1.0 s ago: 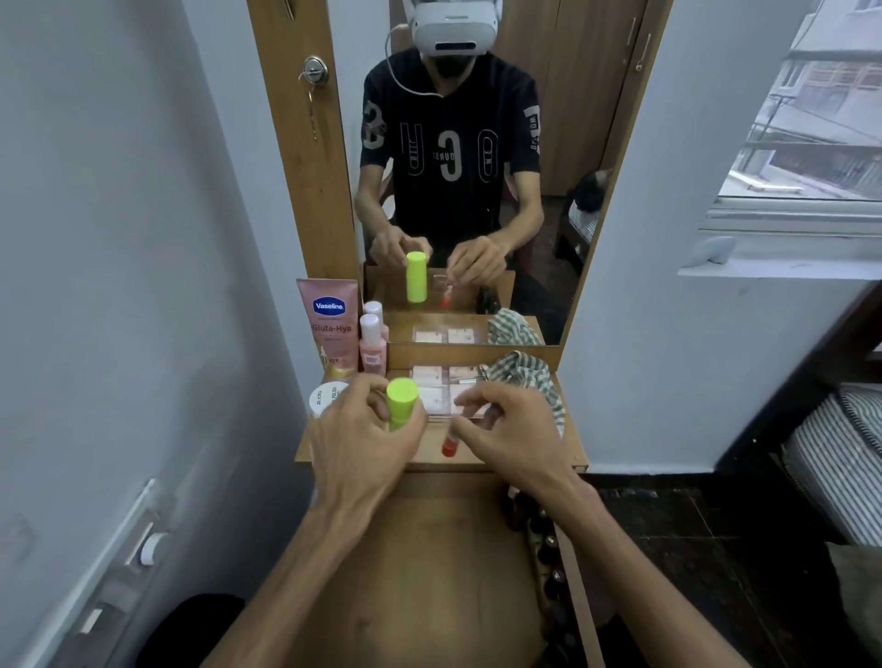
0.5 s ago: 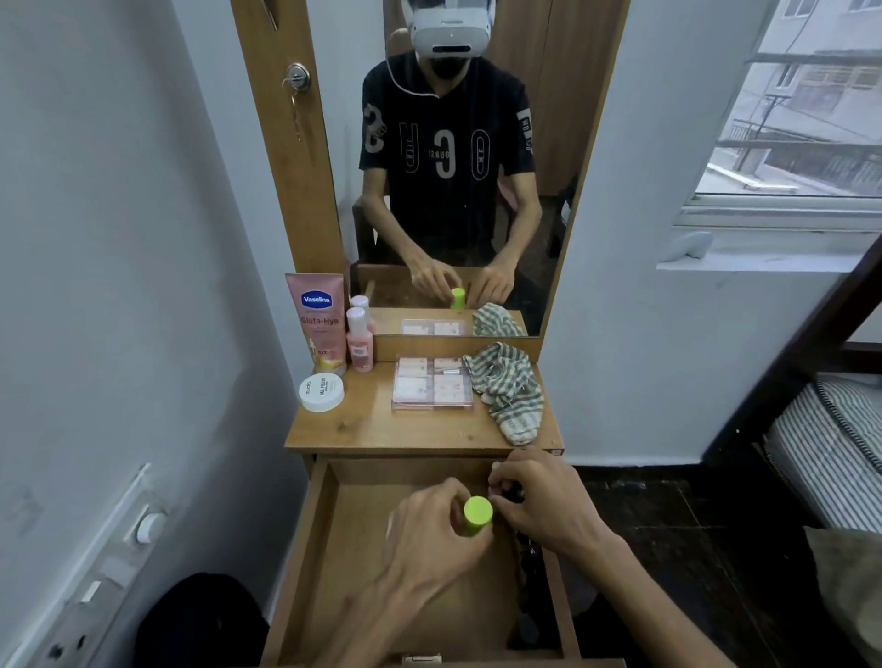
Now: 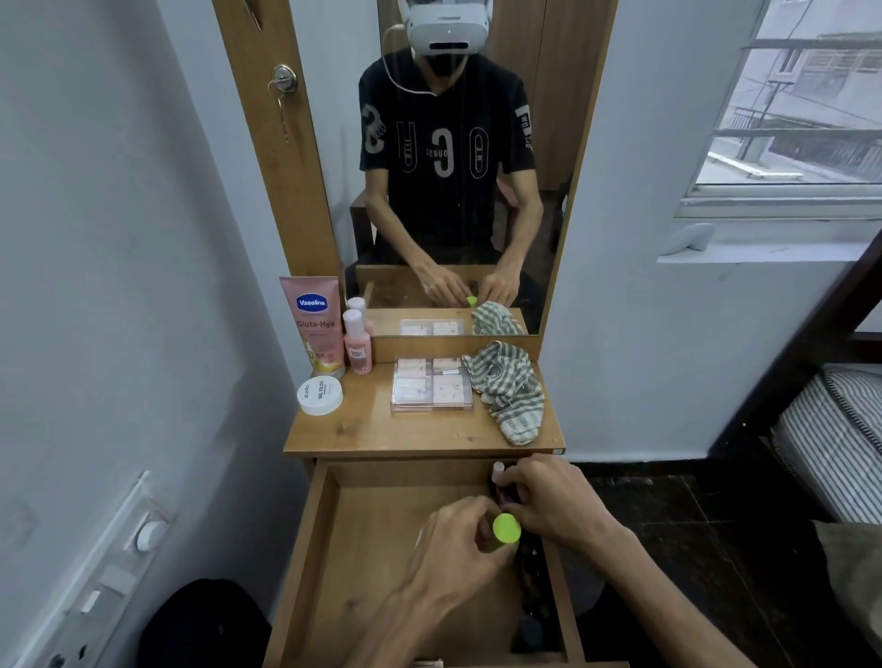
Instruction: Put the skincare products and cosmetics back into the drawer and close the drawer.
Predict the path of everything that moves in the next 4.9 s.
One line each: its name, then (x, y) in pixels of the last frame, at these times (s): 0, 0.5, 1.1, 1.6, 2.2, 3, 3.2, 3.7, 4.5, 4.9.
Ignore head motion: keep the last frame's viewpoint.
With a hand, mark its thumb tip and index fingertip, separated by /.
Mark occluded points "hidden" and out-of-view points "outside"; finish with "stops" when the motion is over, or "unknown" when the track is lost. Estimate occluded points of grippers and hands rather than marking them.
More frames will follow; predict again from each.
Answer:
round white jar: (320, 395) (320, 395) (320, 391) (356, 422) (481, 591) (476, 606) stops
small pink bottle: (357, 343) (357, 343) (354, 336) (381, 361) (461, 458) (420, 578) (392, 618) (415, 636) stops
pink Vaseline tube: (316, 324) (316, 324) (316, 324) (316, 324) (316, 324) (316, 324) (316, 324) (316, 324) (308, 332) (350, 467)
left hand: (513, 541)/(498, 522) (510, 546)/(497, 511) (350, 394)/(312, 379) (381, 433)/(358, 408) (496, 607)/(479, 552) (318, 540)/(346, 538) (313, 538)/(337, 533) (323, 464)/(325, 457) (316, 330)/(296, 323) (355, 452)/(356, 443)
right hand: (497, 480)/(505, 490) (465, 441)/(455, 431) (339, 322)/(349, 295) (379, 342)/(389, 323) (462, 436)/(465, 414) (402, 539)/(381, 528) (367, 593)/(349, 579) (373, 616)/(363, 605) (395, 472)/(386, 453) (356, 483)/(366, 446)

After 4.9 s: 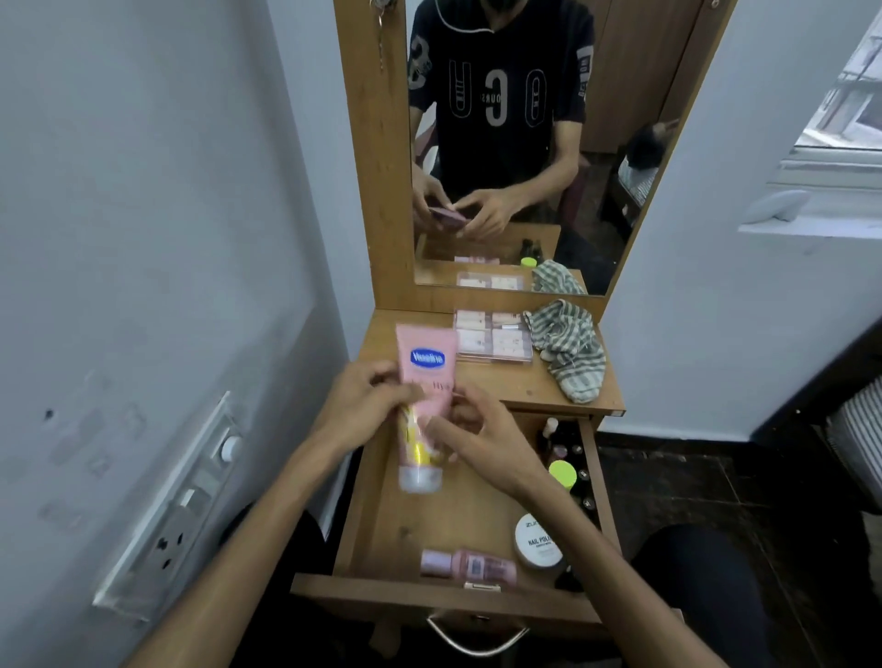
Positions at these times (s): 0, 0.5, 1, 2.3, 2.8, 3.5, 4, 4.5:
pink Vaseline tube: (425, 405) (413, 493) (404, 514) (408, 501) (408, 501) (408, 501) (408, 501) hidden
clear rectangular cosmetics case: (492, 336) (492, 336) (492, 336) (476, 404) (482, 476) (501, 477) (543, 558) (543, 558)
wooden drawer: (473, 510) (473, 510) (473, 510) (473, 510) (473, 510) (473, 510) (479, 509) (479, 470)
left hand: (424, 393)/(425, 385) (409, 472)/(405, 448) (420, 443)/(416, 433) (438, 412)/(439, 393) (443, 486)/(449, 471) (467, 492)/(469, 471) (469, 628)/(489, 546) (464, 510)/(484, 408)
right hand: (424, 421)/(433, 389) (410, 499)/(412, 486) (404, 508)/(420, 502) (506, 419)/(505, 407) (500, 500)/(500, 479) (500, 516)/(497, 486) (505, 612)/(485, 541) (503, 511)/(497, 408)

